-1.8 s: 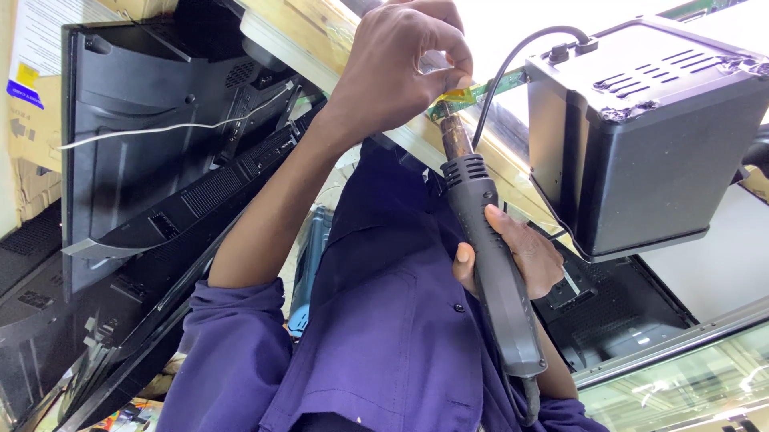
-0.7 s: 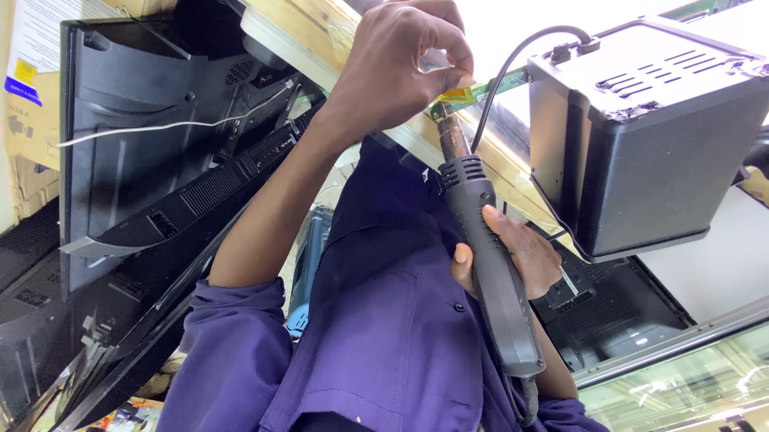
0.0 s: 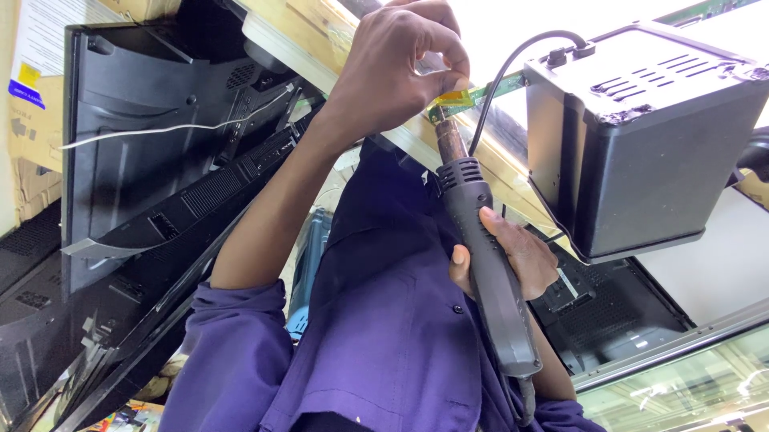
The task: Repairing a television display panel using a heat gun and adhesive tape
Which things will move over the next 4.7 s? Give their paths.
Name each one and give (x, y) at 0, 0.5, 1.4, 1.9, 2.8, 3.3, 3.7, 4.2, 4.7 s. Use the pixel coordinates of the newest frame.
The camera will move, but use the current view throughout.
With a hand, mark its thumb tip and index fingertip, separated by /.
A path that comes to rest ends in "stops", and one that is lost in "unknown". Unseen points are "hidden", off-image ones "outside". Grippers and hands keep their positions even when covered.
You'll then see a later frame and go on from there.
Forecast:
black heat gun handpiece: (485, 252) (488, 251) (510, 284) (504, 285) (463, 269) (431, 237) (408, 241) (403, 335) (399, 319)
black hot air station box: (639, 142) (639, 142) (639, 142) (639, 142) (639, 142) (622, 134) (619, 181) (571, 316) (424, 223)
small yellow and green flex film: (452, 98) (442, 84) outside hidden hidden hidden hidden hidden hidden
left hand: (468, 80)/(460, 85) (448, 57)/(437, 61) outside (311, 110)/(313, 96) (478, 301)/(474, 282) (460, 303)/(464, 261) (434, 304)/(438, 266) (436, 371)/(431, 343) (417, 322)/(411, 320)
right hand: (459, 247)/(496, 214) (464, 248)/(497, 216) (488, 281)/(529, 244) (492, 306)/(521, 292) (531, 379)/(478, 363) (539, 228)/outside (568, 262)/outside (562, 367)/(653, 346) (426, 246)/(428, 206)

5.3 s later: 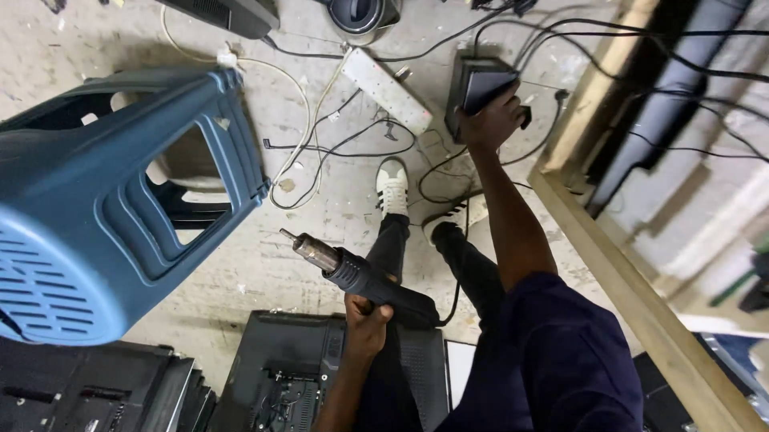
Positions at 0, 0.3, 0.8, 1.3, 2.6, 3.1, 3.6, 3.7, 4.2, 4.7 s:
black heat gun handpiece: (367, 283) (381, 238) (503, 135) (498, 109) stops
black hot air station box: (483, 94) (478, 86) (470, 103) stops
left hand: (389, 306)/(381, 278) (401, 260)/(384, 261) (494, 181)/(480, 166) (474, 172)/(468, 157) (470, 162)/(471, 165) unknown
right hand: (455, 108)/(519, 81) (446, 95)/(510, 69) (486, 178)/(491, 150) (496, 129)/(517, 126) (474, 170)/(471, 171) unknown

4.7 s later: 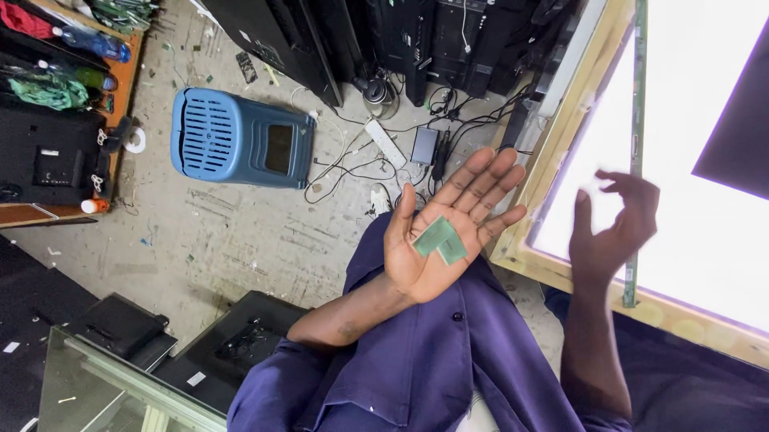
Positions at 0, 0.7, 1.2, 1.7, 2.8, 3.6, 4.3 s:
small yellow and green flex film: (433, 236) (463, 246) (512, 248) (436, 232) (402, 197) (316, 257) (255, 372)
small green flex film: (451, 247) (444, 242) (431, 234) (365, 201) (347, 166) (274, 229) (214, 329)
left hand: (408, 186)/(489, 154) (414, 179)/(493, 167) (391, 175)/(475, 155) (386, 172)/(397, 180) (387, 178)/(389, 182) (304, 248)/(309, 246) (243, 332)/(250, 332)
right hand: (587, 183)/(599, 178) (473, 245)/(474, 239) (525, 246)/(523, 243) (442, 236)/(447, 235) (405, 197)/(412, 202) (332, 281)/(329, 250) (247, 378)/(262, 373)

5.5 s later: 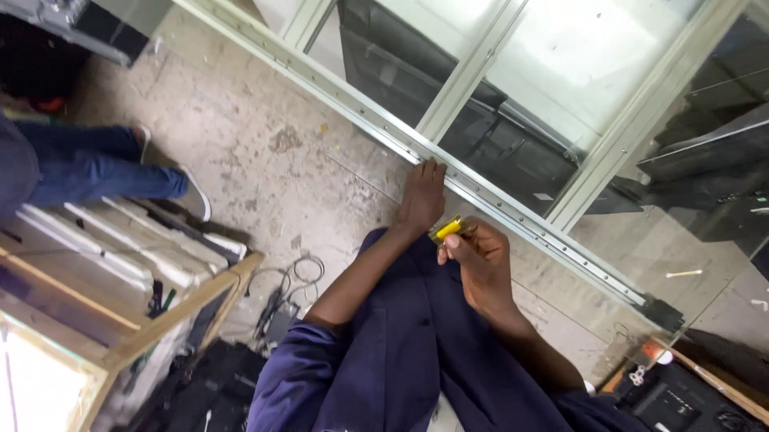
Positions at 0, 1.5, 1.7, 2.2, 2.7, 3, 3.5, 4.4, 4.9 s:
small yellow and green flex film: (447, 230) outside outside outside outside outside outside stops
left hand: (441, 195)/(444, 167) outside outside outside outside outside outside outside outside
right hand: (446, 233)/(443, 234) outside outside outside outside outside outside outside outside

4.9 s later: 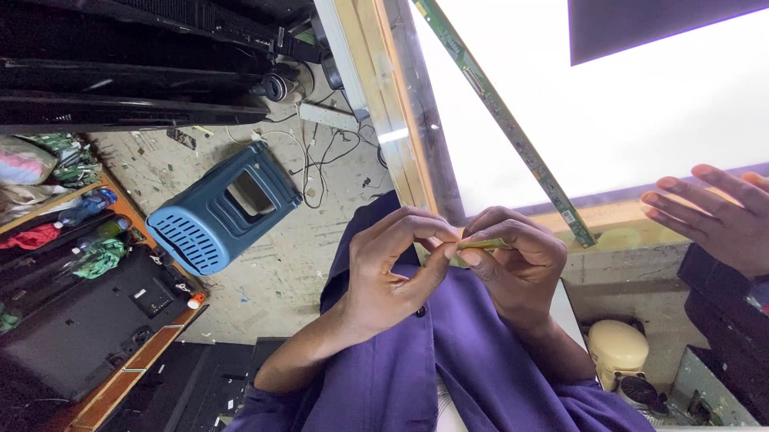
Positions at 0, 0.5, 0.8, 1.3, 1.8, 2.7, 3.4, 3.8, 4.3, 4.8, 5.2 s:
small yellow and green flex film: (483, 244) (480, 245) (480, 244) (476, 245) (474, 245) (464, 228) (450, 224) (433, 233) (440, 228) (459, 230) (474, 231)
right hand: (459, 249)/(466, 246) (451, 249)/(463, 244) (455, 246)/(464, 241) (462, 244)/(466, 247) (456, 248)/(463, 243) (459, 230)/(469, 236) (443, 230)/(442, 232) (426, 236)/(435, 240) (435, 232)/(443, 232) (450, 236)/(453, 232) (466, 238)/(471, 238)

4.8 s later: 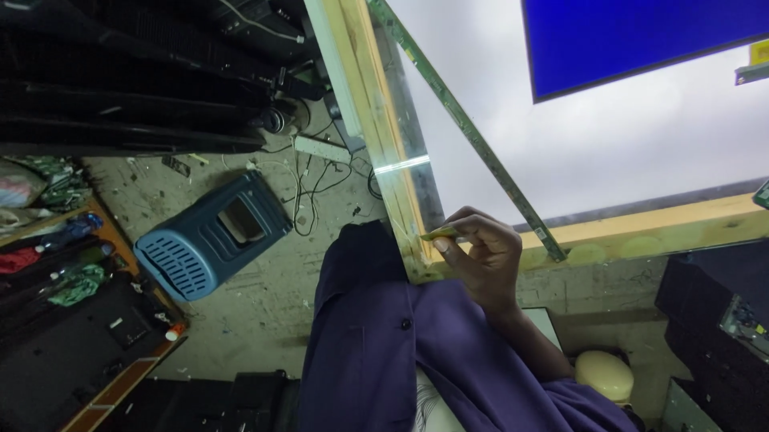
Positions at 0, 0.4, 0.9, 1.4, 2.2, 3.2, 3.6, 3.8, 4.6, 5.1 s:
small yellow and green flex film: (440, 234) (453, 234) (467, 236) (466, 236) (469, 242) stops
left hand: (268, 362)/(266, 376) (276, 325)/(270, 344) (465, 234)/(462, 228) (456, 231)/(456, 227) (460, 236)/(469, 237) (464, 238)/(468, 237) stops
right hand: (431, 238)/(434, 236) (446, 240)/(450, 240) (446, 240)/(456, 241) (454, 236)/(464, 232) (455, 240)/(463, 239) (459, 243)/(464, 240) (459, 244)/(467, 241) stops

